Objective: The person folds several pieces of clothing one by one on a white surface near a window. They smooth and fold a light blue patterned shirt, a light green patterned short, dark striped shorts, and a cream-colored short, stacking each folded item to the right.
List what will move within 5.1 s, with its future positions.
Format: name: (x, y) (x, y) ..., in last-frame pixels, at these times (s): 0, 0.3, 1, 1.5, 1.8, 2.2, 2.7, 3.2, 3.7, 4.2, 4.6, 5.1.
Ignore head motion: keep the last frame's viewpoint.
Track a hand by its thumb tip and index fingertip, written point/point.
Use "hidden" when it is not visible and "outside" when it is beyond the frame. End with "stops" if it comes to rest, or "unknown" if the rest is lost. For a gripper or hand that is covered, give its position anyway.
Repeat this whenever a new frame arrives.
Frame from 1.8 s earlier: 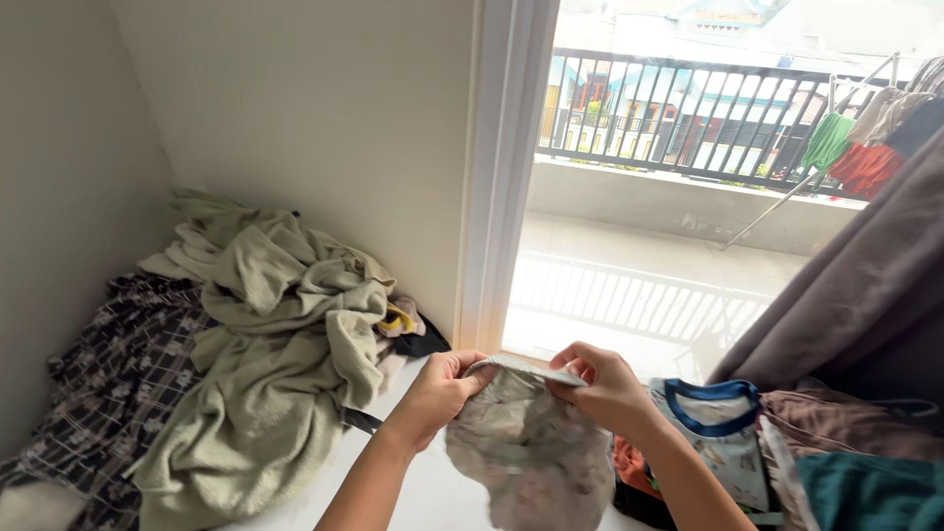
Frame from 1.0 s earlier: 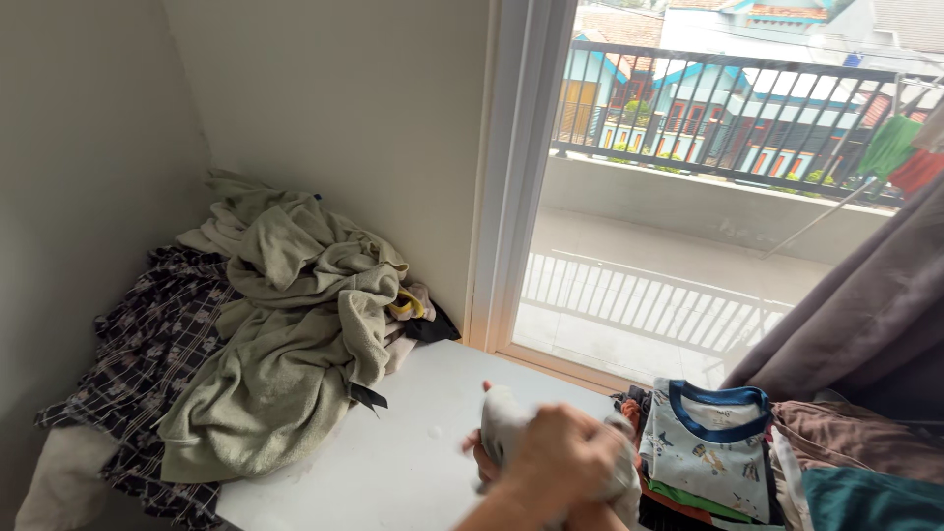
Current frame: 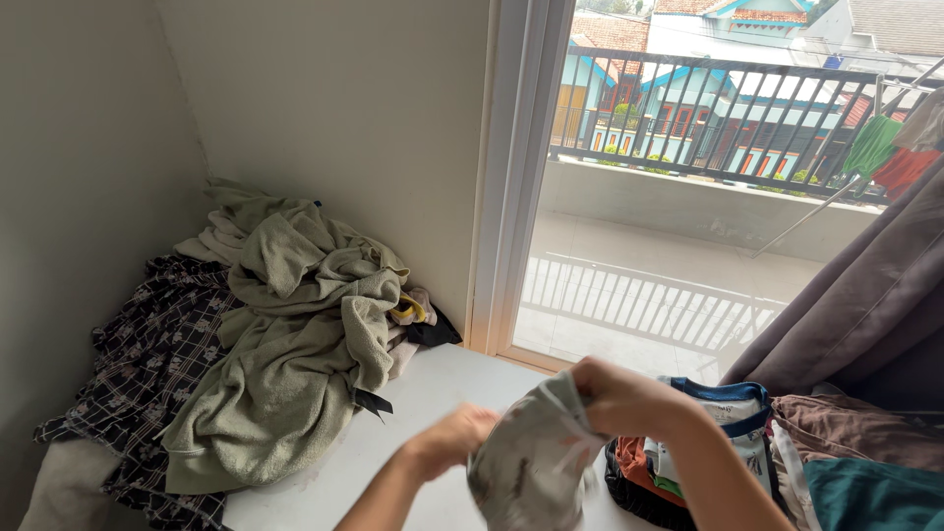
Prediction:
light green patterned shorts: (534, 457) (500, 396) (501, 469) (510, 441) (477, 447) (467, 425) (506, 464) (554, 447) (551, 370) (483, 452) (490, 454) (482, 448)
left hand: (513, 426)/(518, 440) (336, 364)/(362, 367) (523, 374)/(522, 387) (597, 444)/(604, 440) (418, 361)/(418, 386) (412, 333)/(416, 366) (529, 385)/(542, 380) (487, 380)/(490, 366) (500, 317)/(491, 313) (419, 452)/(418, 432) (452, 487)/(443, 442) (485, 494)/(476, 444)
right hand: (554, 426)/(543, 424) (642, 398)/(639, 401) (514, 432)/(500, 423) (484, 405)/(466, 398) (518, 402)/(501, 394) (612, 352)/(606, 347) (528, 398)/(522, 378) (652, 383)/(648, 389) (587, 437)/(574, 392) (572, 478)/(559, 461) (573, 462)/(581, 463) (495, 480)/(505, 445)

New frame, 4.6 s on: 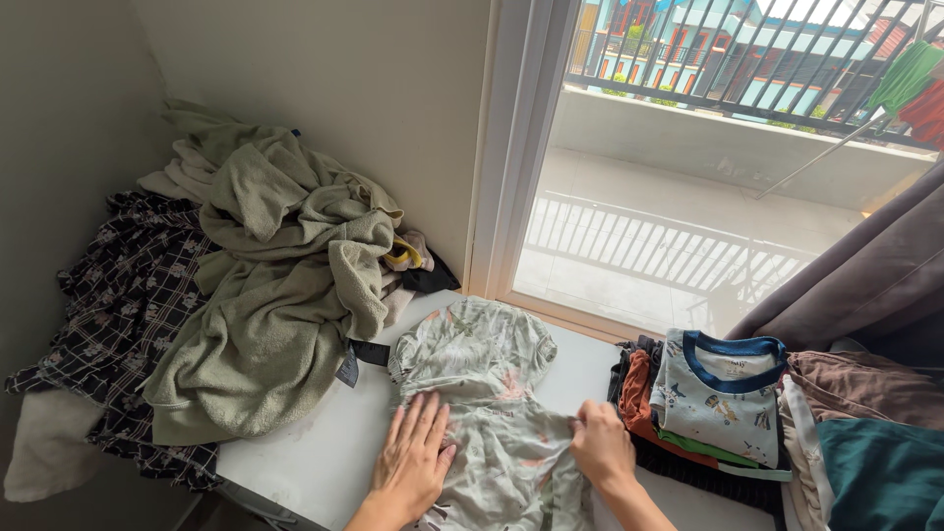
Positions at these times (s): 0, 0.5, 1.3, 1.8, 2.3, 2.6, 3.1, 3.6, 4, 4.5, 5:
light green patterned shorts: (490, 413) (482, 409) (488, 414) (484, 400) (485, 386) (477, 392) (499, 399) (487, 413) (487, 424) (496, 429) (493, 442)
left hand: (450, 446)/(441, 402) (485, 455)/(476, 406) (497, 462)/(498, 415) (433, 444)/(420, 401) (417, 354)/(422, 344) (412, 353)/(420, 343) (418, 397)/(432, 390) (452, 392)/(460, 369) (454, 418)/(444, 367) (464, 419)/(460, 369) (417, 458)/(431, 418)
right hand: (574, 422)/(581, 423) (494, 441)/(505, 406) (491, 463)/(501, 418) (556, 451)/(572, 414) (454, 352)/(426, 325) (509, 330)/(488, 322) (594, 389)/(575, 360) (526, 389)/(514, 354) (515, 401)/(533, 363) (475, 398)/(485, 368) (557, 422)/(562, 385)

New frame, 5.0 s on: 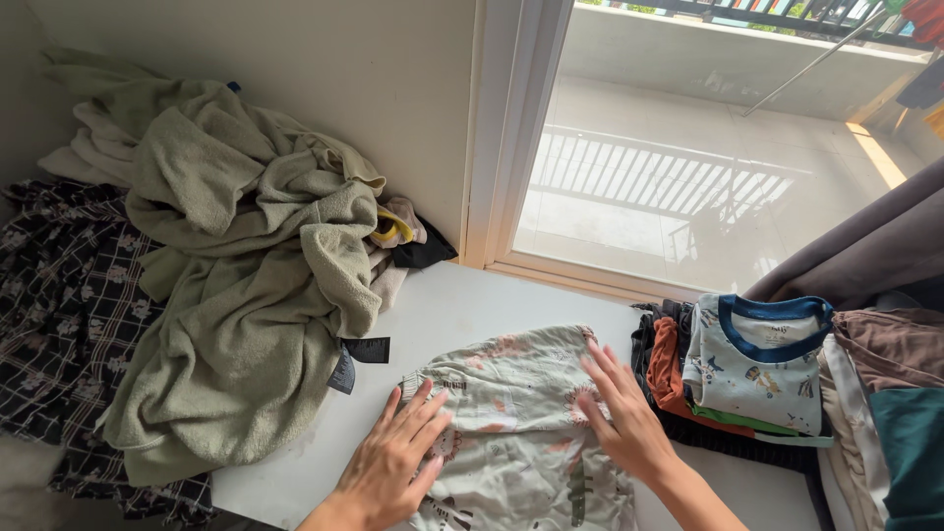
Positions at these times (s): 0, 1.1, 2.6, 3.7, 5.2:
light green patterned shorts: (516, 432) (515, 383) (504, 401) (519, 368) (791, 358)
left hand: (435, 461)/(445, 414) (423, 375)/(416, 367) (452, 393)/(446, 415) (514, 415)/(504, 354) (749, 331)/(712, 333)
right hand: (582, 401)/(584, 360) (587, 329)/(589, 323) (502, 491)/(474, 440) (512, 373)/(526, 336) (829, 361)/(858, 324)

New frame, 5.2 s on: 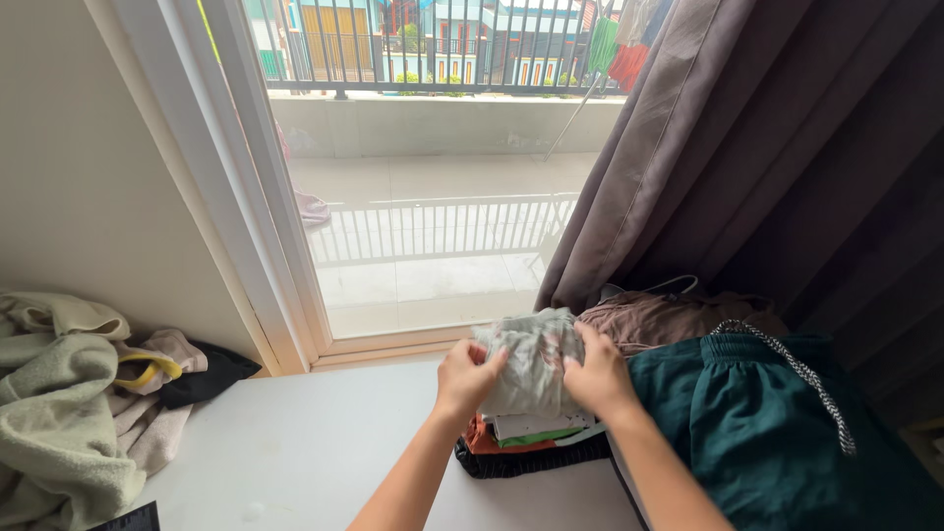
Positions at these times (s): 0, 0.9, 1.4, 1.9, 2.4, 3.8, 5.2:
light green patterned shorts: (531, 364) (523, 362) (554, 351) stops
sage green towel: (52, 413) (52, 413) (52, 413) (52, 413) outside outside outside
cream-colored garment: (71, 313) (71, 313) (71, 313) (71, 313) (71, 313) (52, 376) outside
left hand: (507, 351)/(487, 361) (487, 393)/(477, 385) (319, 426)/(324, 430) outside outside outside outside
right hand: (566, 355)/(576, 318) (521, 352)/(528, 322) (457, 347)/(449, 321) (212, 414)/(208, 376) outside/(25, 333) (88, 367)/(107, 345) outside

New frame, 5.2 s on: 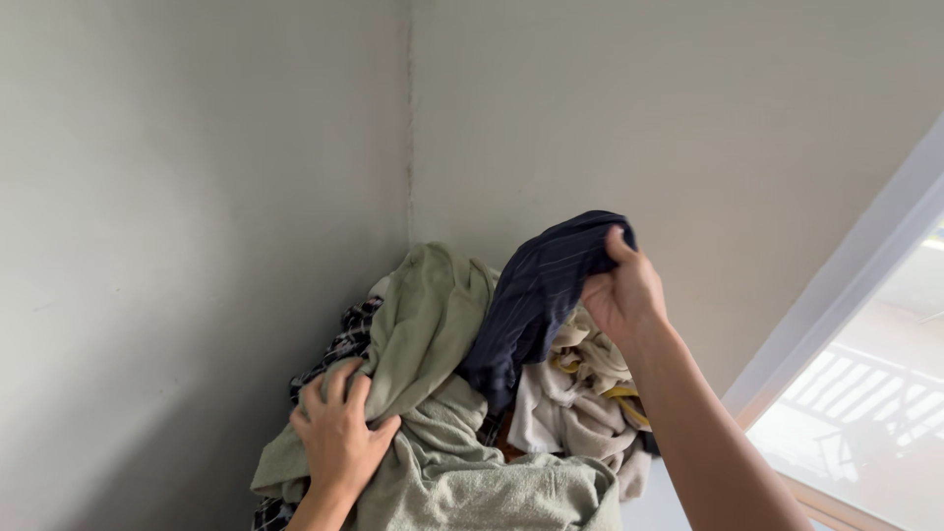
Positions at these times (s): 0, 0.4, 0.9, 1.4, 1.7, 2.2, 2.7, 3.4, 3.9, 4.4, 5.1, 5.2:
dark navy striped shorts: (534, 302) (640, 301) (841, 523) outside outside outside outside outside outside outside outside outside
sage green towel: (435, 420) (429, 421) (403, 382) stops
left hand: (396, 422)/(368, 381) (398, 440)/(360, 388) (593, 426)/(580, 399) outside outside (938, 501)/(910, 504) outside outside outside outside (785, 513)/(739, 495) (729, 473)/(691, 467)
right hand: (619, 225)/(586, 229) (814, 244)/(785, 219) outside outside outside outside outside outside outside outside outside outside

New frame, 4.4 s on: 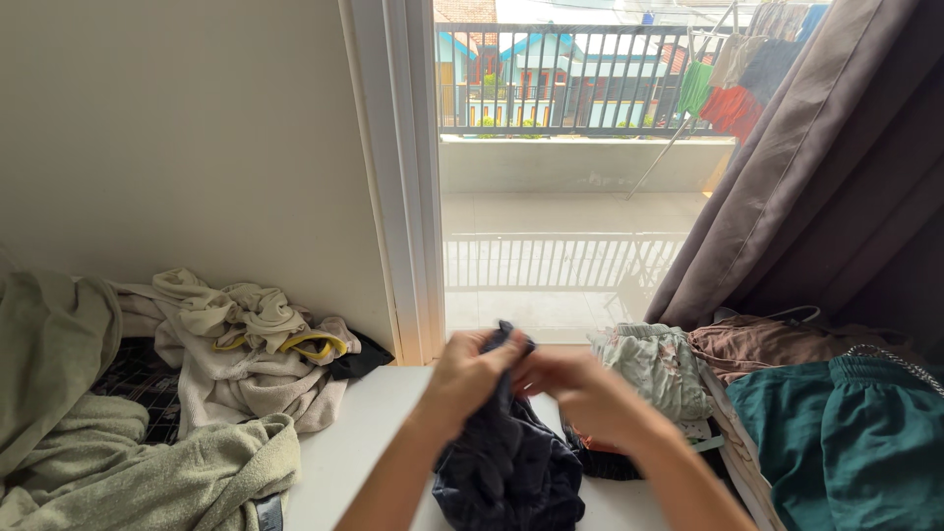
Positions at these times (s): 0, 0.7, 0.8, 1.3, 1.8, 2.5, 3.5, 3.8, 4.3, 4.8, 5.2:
dark navy striped shorts: (506, 450) (468, 421) (464, 417) (529, 424) (520, 384) (450, 430) (473, 418) (482, 407) (501, 405) (491, 434) (497, 403)
left hand: (528, 330)/(526, 364) (394, 366)/(390, 369) (358, 358)/(357, 366) (515, 457)/(485, 497) (342, 403)/(361, 404) (314, 340)/(345, 347) (397, 365)/(410, 361) (349, 357)/(360, 356) (349, 337)/(356, 319) (469, 346)/(478, 299) (420, 398)/(378, 334)
right hand: (548, 402)/(510, 382) (576, 370)/(553, 355) (613, 336)/(590, 329) (606, 303)/(593, 301) (738, 296)/(725, 290) (618, 345)/(613, 334) (518, 384)/(497, 370) (631, 322)/(621, 310) (653, 322)/(654, 307) (484, 360)/(487, 301) (542, 323)/(512, 326)

